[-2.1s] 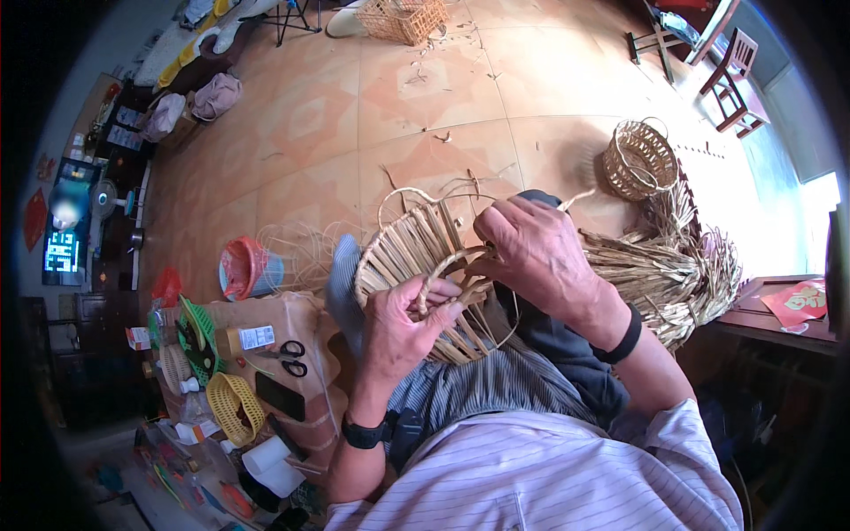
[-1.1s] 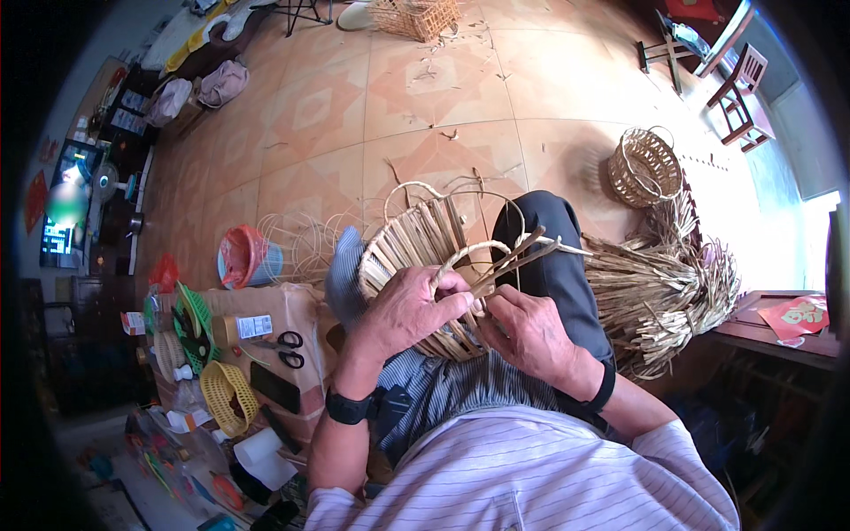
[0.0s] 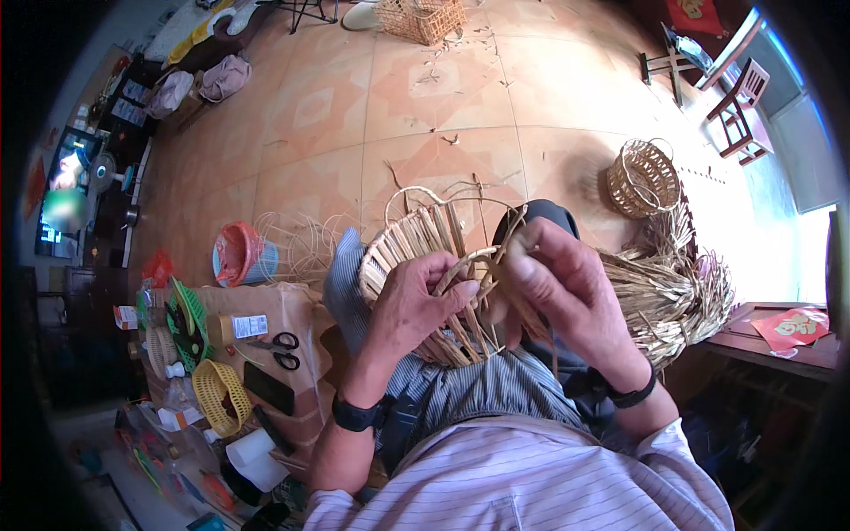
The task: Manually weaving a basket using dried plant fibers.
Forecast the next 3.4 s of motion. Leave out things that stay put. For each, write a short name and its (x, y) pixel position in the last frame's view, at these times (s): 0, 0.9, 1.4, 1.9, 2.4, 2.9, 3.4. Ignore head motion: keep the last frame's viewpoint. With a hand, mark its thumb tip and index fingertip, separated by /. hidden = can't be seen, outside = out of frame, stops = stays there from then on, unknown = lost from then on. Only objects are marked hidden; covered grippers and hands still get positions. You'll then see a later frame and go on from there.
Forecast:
right hand: (511, 262)/(508, 279) (509, 291)/(494, 288) (490, 291)/(480, 280) (486, 287)/(479, 284) (495, 308)/(486, 309) (477, 324)/(486, 308) (499, 326)/(509, 327)

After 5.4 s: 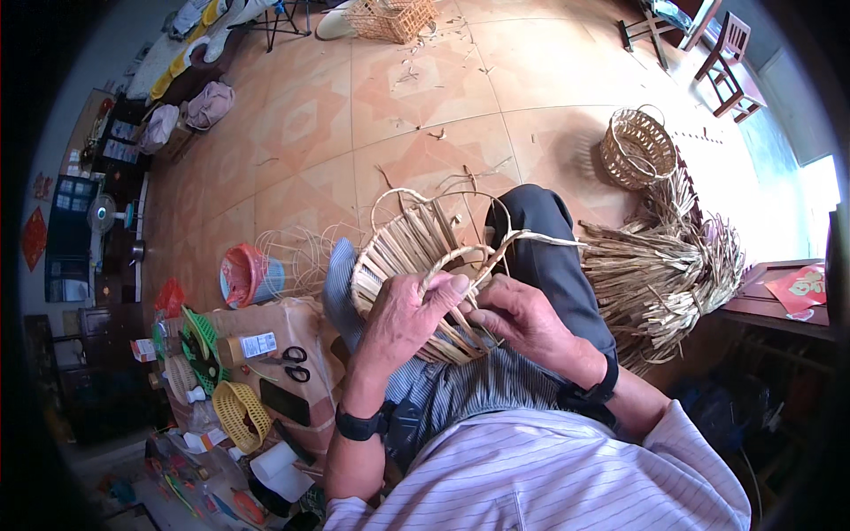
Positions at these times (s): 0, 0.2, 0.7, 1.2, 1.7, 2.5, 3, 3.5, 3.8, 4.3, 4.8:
partly woven basket with wire frame and handles: (422, 276) (418, 277) (423, 280) (446, 274) (445, 276) (447, 277) (446, 273) (445, 274) stops
left hand: (464, 281)/(455, 290) (467, 282)/(456, 295) (446, 304)/(439, 295) (430, 298)/(417, 293) (423, 296)/(407, 294) (412, 298)/(396, 294) (409, 299)/(394, 293) (412, 298)/(394, 295) (413, 300)/(397, 297) (415, 307)/(398, 300) (417, 308)/(399, 302)
right hand: (478, 320)/(473, 302) (477, 319)/(481, 296) (491, 331)/(500, 326) (574, 325)/(578, 319) (667, 270)/(660, 279) (638, 331)/(644, 323) (659, 345)/(665, 342) (643, 339)/(646, 336) (607, 306)/(608, 304) (610, 257)/(608, 252) (614, 261)/(613, 261)

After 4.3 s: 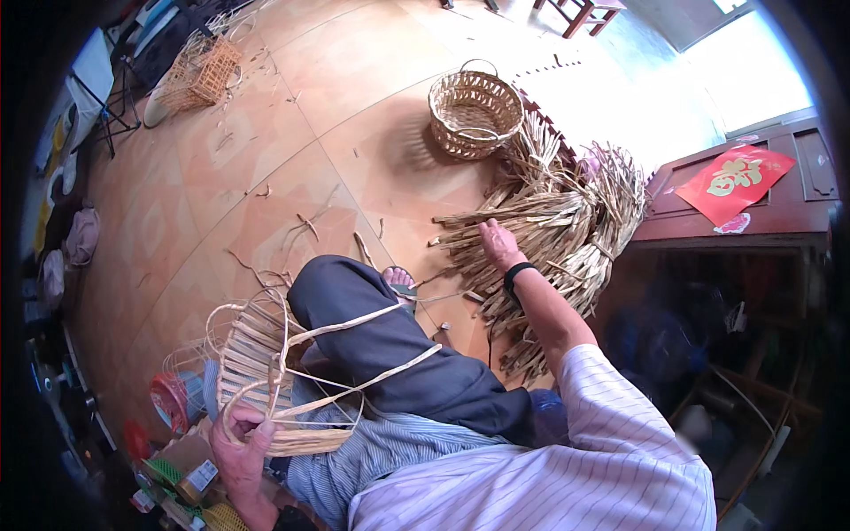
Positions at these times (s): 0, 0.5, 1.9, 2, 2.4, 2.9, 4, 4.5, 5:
dried plant fiber strand: hidden hidden hidden hidden hidden hidden (430, 217) (508, 226) (508, 226)
right hand: (485, 236)/(483, 232) (493, 237)/(493, 237) (486, 246)/(486, 243) (480, 248)/(480, 245) (483, 256)/(482, 251) (488, 257)/(491, 257) (368, 284)/(369, 266) (504, 256)/(504, 253) (497, 274)/(502, 277)

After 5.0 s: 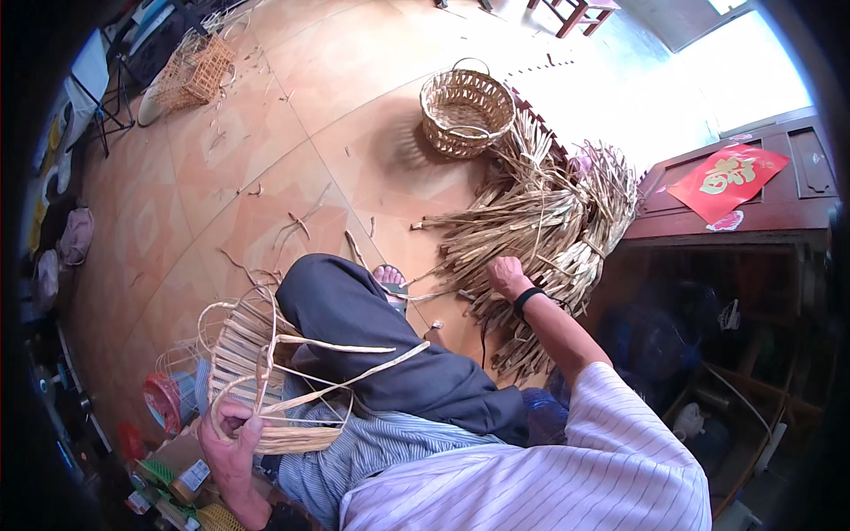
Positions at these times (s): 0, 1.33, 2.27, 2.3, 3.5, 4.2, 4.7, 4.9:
partly woven basket with wire frame and handles: (271, 380) (270, 378) (270, 378) (268, 380) (273, 380) (263, 399) (263, 388) (265, 390)
dried plant fiber strand: hidden hidden (474, 236) (470, 237) (533, 164) (429, 338) (475, 383) (472, 380)
left hand: (256, 419)/(245, 416) (257, 425)/(245, 420) (259, 428)/(246, 422) (258, 429)/(246, 423) (261, 412)/(249, 406) (250, 413)/(255, 417) (197, 375)/(217, 373) (204, 372)/(217, 370)
right hand: (490, 273)/(495, 276) (468, 245)/(464, 235) (449, 258)/(449, 255) (443, 259)/(442, 256) (608, 43)/(585, 58) (397, 407)/(393, 404) (365, 413)/(387, 427) (352, 417)/(356, 429)

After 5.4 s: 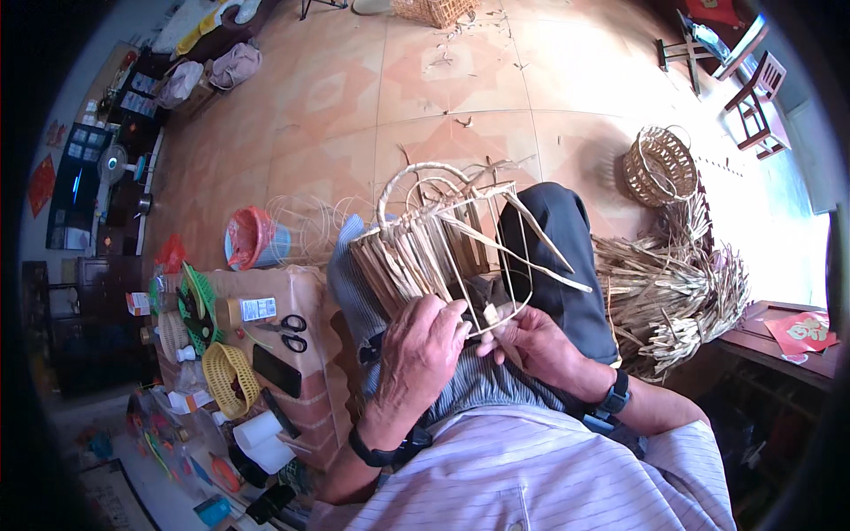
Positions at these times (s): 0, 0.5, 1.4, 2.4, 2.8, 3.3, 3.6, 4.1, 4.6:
dried plant fiber strand: (615, 358) (617, 355) (616, 356) (625, 342) (611, 284) (433, 211) (420, 215) (416, 217) (426, 202)
left hand: (463, 331)/(462, 304) (472, 331)/(467, 313) (469, 334)/(464, 329) (484, 342)/(489, 326) (481, 327)/(474, 316) (417, 234)/(407, 204) (398, 218)/(392, 197) (429, 230)/(385, 175) (445, 221)/(417, 205)
right hand: (497, 325)/(484, 321) (484, 347)/(478, 355) (480, 343)/(475, 360) (507, 327)/(504, 362) (499, 326)/(500, 312) (463, 237)/(444, 229) (441, 226)/(465, 201) (410, 200)/(431, 200) (416, 178)/(411, 181)

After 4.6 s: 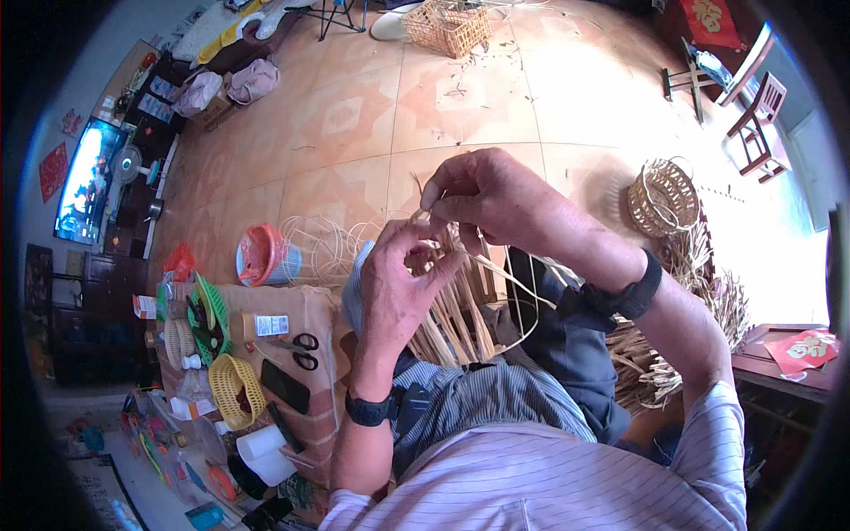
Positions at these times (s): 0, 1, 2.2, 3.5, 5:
dried plant fiber strand: (445, 236) hidden (434, 344) (476, 343) (512, 314)
left hand: (462, 255)/(436, 238) (446, 255)/(433, 238) (486, 298)/(471, 290) (492, 294)/(462, 276) (473, 307)/(478, 292)
right hand: (439, 214)/(433, 216) (425, 228)/(419, 200) (474, 276)/(461, 240) (497, 279)/(487, 275) (522, 361)/(518, 349)

